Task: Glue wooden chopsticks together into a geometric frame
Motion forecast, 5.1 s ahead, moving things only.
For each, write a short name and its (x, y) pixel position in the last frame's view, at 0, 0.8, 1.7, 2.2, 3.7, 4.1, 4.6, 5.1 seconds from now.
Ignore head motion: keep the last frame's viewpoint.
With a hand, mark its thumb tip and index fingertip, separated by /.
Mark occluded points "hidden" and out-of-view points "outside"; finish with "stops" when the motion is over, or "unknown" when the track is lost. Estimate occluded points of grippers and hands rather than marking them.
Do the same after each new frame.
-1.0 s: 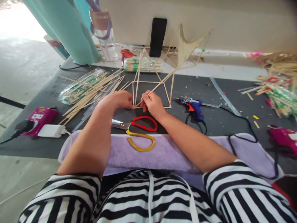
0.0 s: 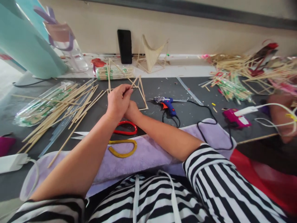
blue hot glue gun: (167, 104) (167, 104) (168, 104) (185, 81) (163, 87) stops
left hand: (130, 91)/(133, 90) (126, 93)/(128, 91) (125, 93)/(126, 89) (125, 93)/(126, 88) (126, 95)/(129, 92) stops
right hand: (119, 105)/(117, 108) (126, 116)/(126, 120) (167, 110)/(171, 111) (181, 93)/(178, 89) (158, 103)/(158, 99) (157, 102)/(158, 98) (156, 102)/(157, 99) (157, 103)/(155, 100)

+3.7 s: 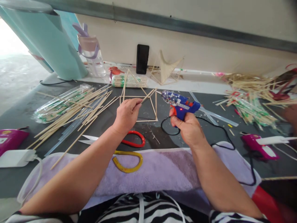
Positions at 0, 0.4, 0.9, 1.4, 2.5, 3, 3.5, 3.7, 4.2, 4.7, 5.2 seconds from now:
blue hot glue gun: (180, 103) (180, 103) (178, 103) (178, 103) (180, 104) (180, 103) (180, 104) (194, 97) (182, 109) (185, 116) (185, 116)
right hand: (171, 117)/(172, 113) (171, 116)/(172, 113) (170, 116)/(171, 113) (170, 117)/(169, 114) (170, 116)/(171, 112) (170, 115)/(171, 113) (172, 118)/(172, 115) (183, 113)/(184, 105) (178, 117)/(177, 120) (179, 104)/(176, 105) (153, 94)/(152, 86)

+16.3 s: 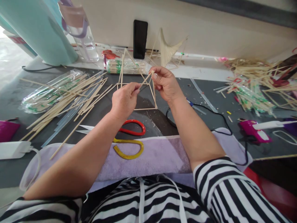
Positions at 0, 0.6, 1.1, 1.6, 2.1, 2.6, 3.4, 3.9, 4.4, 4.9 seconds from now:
left hand: (137, 91)/(142, 88) (137, 91)/(142, 89) (137, 91)/(142, 88) (137, 91)/(142, 88) (137, 91)/(142, 88) (137, 91)/(142, 88) (125, 88)/(126, 88) (128, 101)/(127, 100) stops

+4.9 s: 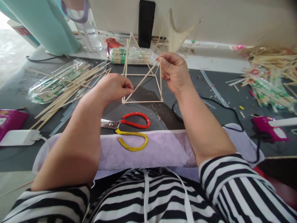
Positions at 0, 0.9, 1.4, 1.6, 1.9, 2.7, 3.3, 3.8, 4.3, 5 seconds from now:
left hand: (131, 92)/(132, 92) (120, 93)/(126, 93) (118, 91)/(123, 89) (115, 85)/(118, 75) (119, 84)/(122, 76) (124, 83)/(126, 77) (122, 86)/(126, 77) (121, 87)/(125, 78) (120, 87)/(120, 71) (127, 67)/(127, 74)
right hand: (158, 59)/(152, 58) (157, 100)/(158, 97) (163, 76)/(164, 75) (163, 75)/(162, 75) (159, 76)/(153, 68) (157, 93)/(151, 91) (148, 111)/(149, 107) (148, 110)/(149, 107) (205, 78)/(202, 86) (181, 79)/(178, 87)

